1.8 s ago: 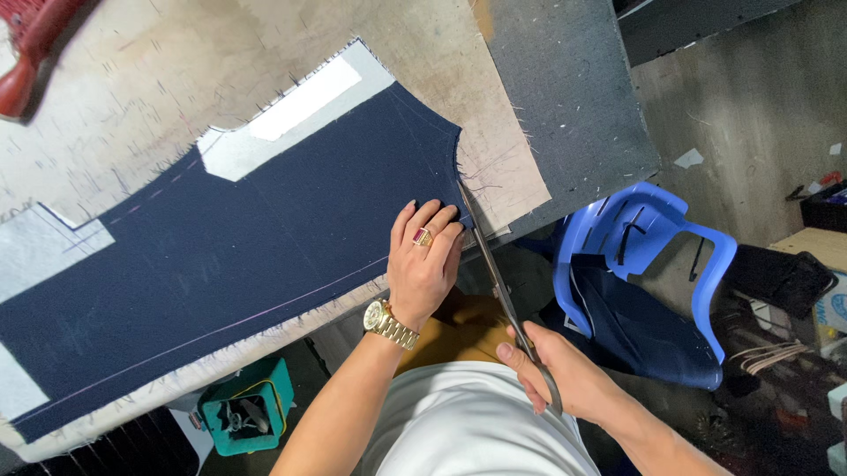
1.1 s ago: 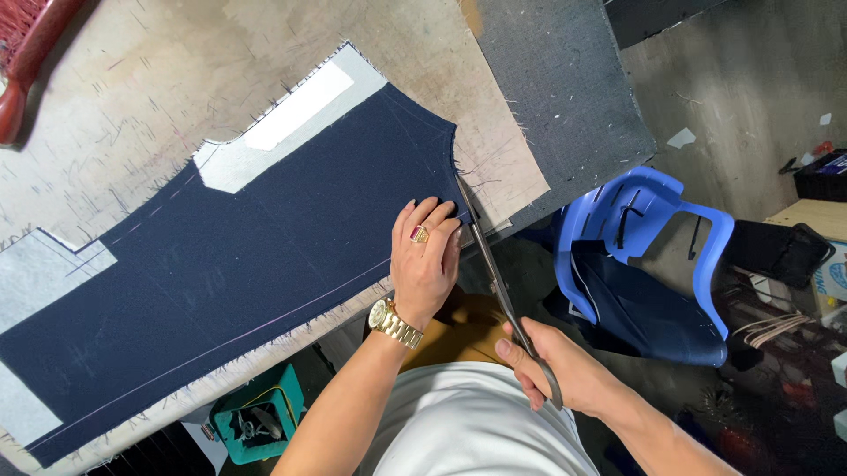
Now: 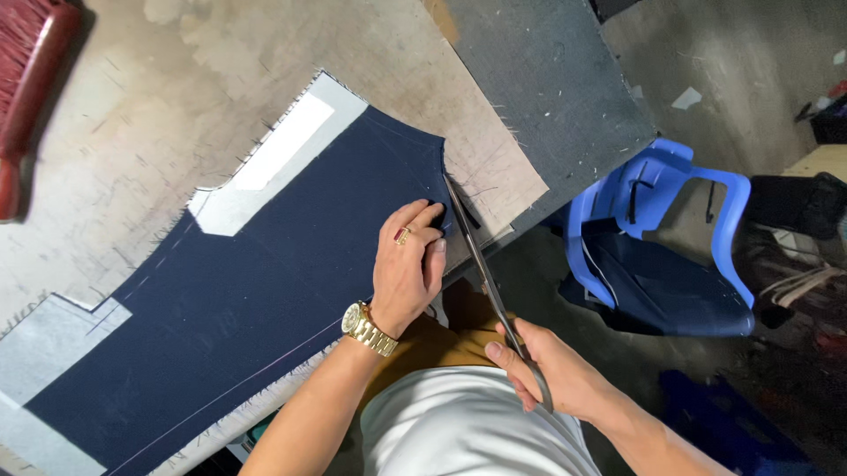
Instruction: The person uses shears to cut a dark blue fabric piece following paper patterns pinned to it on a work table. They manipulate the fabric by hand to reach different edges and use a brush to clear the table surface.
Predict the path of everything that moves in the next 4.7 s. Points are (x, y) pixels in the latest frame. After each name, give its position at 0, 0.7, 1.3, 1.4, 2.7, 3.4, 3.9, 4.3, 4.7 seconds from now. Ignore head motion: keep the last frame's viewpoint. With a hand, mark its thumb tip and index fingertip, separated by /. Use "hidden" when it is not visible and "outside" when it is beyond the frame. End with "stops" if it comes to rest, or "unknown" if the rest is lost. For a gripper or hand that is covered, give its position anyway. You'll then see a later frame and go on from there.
large metal tailor's shears: (495, 294) (476, 296) (462, 288) (460, 285) (432, 277) (423, 264) (579, 281) (540, 167) (564, 159)
left hand: (436, 241)/(439, 238) (427, 237)/(432, 236) (418, 236)/(422, 236) (415, 234)/(419, 236) (397, 223)/(404, 224) (389, 219)/(398, 221) (401, 225)/(413, 221) (443, 210)/(444, 177) (535, 181)/(535, 177)
right hand: (485, 347)/(494, 350) (461, 347)/(469, 354) (442, 341)/(450, 348) (439, 338)/(446, 343) (398, 323)/(406, 331) (381, 305)/(390, 314) (522, 314)/(517, 329) (521, 231)/(524, 230) (598, 205)/(601, 204)

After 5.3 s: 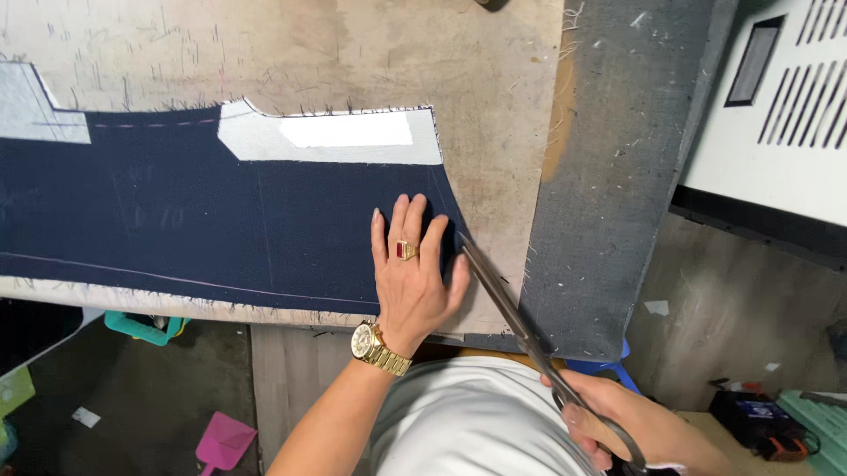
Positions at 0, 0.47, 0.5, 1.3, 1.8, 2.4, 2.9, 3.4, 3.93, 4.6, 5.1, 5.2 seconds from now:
large metal tailor's shears: (540, 354) (515, 314) (514, 313) (535, 352) (486, 291) (470, 277) (464, 272) (460, 266) (456, 250) (530, 225) (593, 204) (611, 182)
left hand: (461, 254)/(445, 219) (442, 244)/(449, 230) (441, 245)/(449, 229) (456, 245)/(446, 217) (439, 239)/(445, 227) (436, 238)/(441, 226) (434, 237)/(439, 226) (431, 239)/(438, 227) (431, 238)/(438, 227) (446, 235)/(443, 221) (418, 203)/(420, 180) (407, 189)/(412, 169)
right hand: (558, 402)/(528, 382) (521, 365)/(508, 358) (516, 362)/(503, 358) (574, 404)/(530, 402) (482, 344)/(475, 335) (457, 331)/(457, 322) (449, 328)/(453, 325) (447, 323)/(448, 317) (433, 307)/(441, 304) (533, 289)/(518, 270) (634, 261)/(611, 257) (649, 235)/(618, 220)

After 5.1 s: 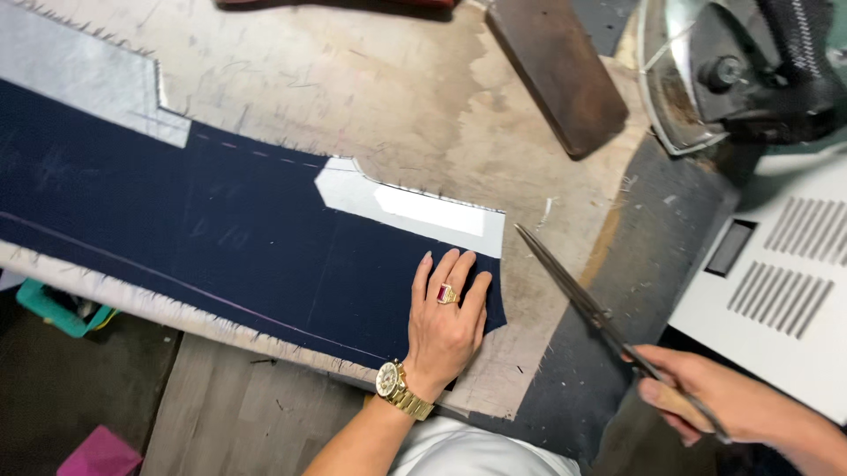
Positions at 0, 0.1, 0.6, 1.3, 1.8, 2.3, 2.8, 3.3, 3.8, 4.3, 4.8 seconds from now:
large metal tailor's shears: (603, 325) (619, 311) (639, 264) (635, 250) (629, 253) (601, 243) (597, 245) (572, 237) (574, 238) (553, 233) (554, 230)
left hand: (477, 292)/(486, 275) (474, 279)/(481, 264) (477, 280)/(484, 253) (479, 273)/(486, 250) stops
right hand: (634, 384)/(608, 373) (648, 365)/(616, 342) (680, 316)/(667, 311) (667, 300)/(656, 284) (669, 310)/(653, 290) (638, 298)/(626, 284) (646, 305)/(640, 293) (612, 299)/(611, 271) (612, 299)/(620, 278) (587, 292)/(586, 265) (585, 288)/(602, 271)

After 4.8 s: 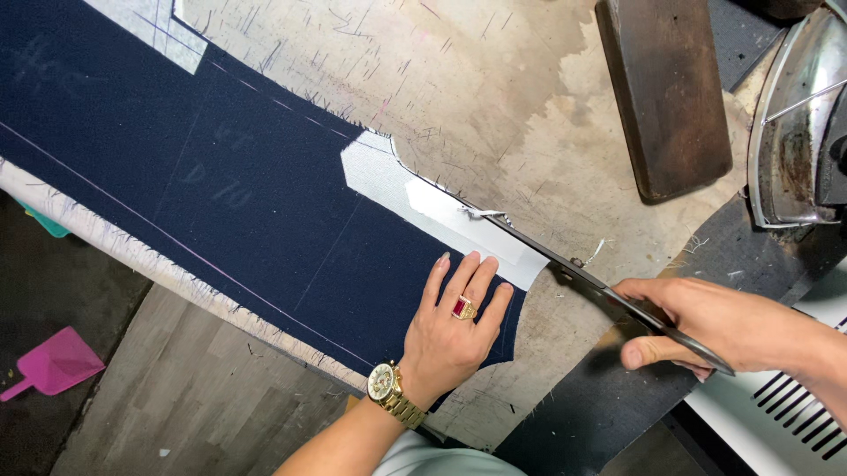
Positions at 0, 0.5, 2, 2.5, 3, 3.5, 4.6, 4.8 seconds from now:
large metal tailor's shears: (592, 280) (565, 265) (575, 291) (599, 370) (530, 294) (526, 287) (526, 289) (521, 298)
left hand: (499, 307)/(507, 289) (494, 306)/(504, 287) (488, 317)/(504, 299) (481, 277)/(460, 281) (428, 284)/(440, 273) (425, 287)/(439, 276) (412, 286)/(429, 277) (406, 284)/(421, 277)
right hand: (611, 358)/(634, 341) (586, 350)/(592, 312) (617, 386)/(607, 348) (613, 450)/(587, 409) (546, 372)/(528, 342) (537, 366)/(531, 323) (528, 366)/(538, 348) (522, 375)/(537, 364)

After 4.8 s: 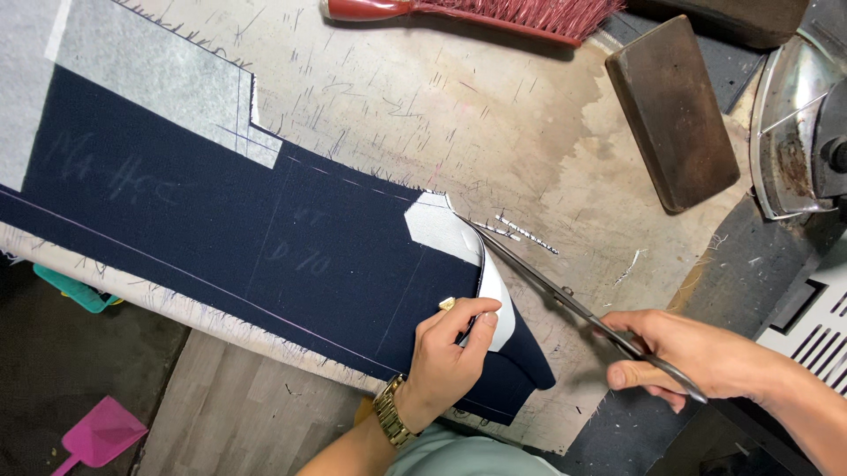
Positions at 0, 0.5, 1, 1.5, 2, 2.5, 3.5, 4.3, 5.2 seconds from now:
large metal tailor's shears: (578, 309) (556, 314) (548, 319) (535, 324) (521, 329) (510, 331) (481, 333) (538, 330) (506, 324)
left hand: (488, 317)/(498, 308) (462, 324)/(470, 318) (459, 324)/(468, 319) (456, 323)/(465, 318) (442, 325)/(451, 322) (436, 325)/(446, 322) (414, 319)/(428, 319) (451, 309)/(463, 299) (428, 324)/(437, 317)
right hand: (596, 378)/(603, 366) (574, 386)/(575, 374) (558, 397)/(577, 387) (537, 400)/(566, 394) (516, 404)/(535, 395) (498, 405)/(529, 403) (459, 394)/(473, 392) (550, 402)/(542, 397) (508, 396)/(508, 391)

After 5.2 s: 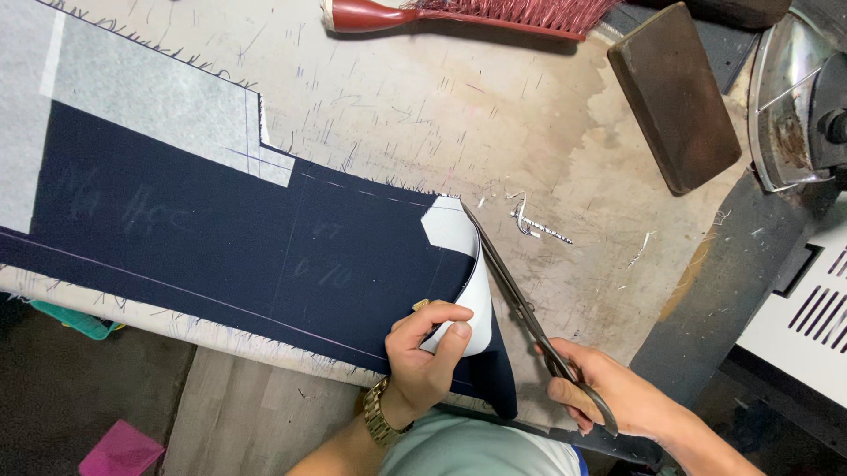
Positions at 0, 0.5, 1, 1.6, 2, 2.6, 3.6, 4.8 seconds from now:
large metal tailor's shears: (528, 315) (513, 316) (510, 318) (512, 322) (508, 325) (500, 319) (604, 285) (584, 232)
left hand: (462, 325)/(468, 317) (457, 323)/(465, 316) (456, 323)/(463, 317) (457, 321)/(465, 315) (459, 321)/(467, 313) (450, 325)/(456, 316) (520, 322)/(527, 307) (547, 303)/(548, 291)
right hand: (539, 384)/(537, 378) (514, 383)/(513, 373) (518, 391)/(505, 369) (512, 395)/(507, 378) (507, 399)/(506, 385) (489, 388)/(492, 371) (648, 346)/(615, 320) (637, 284)/(599, 268)

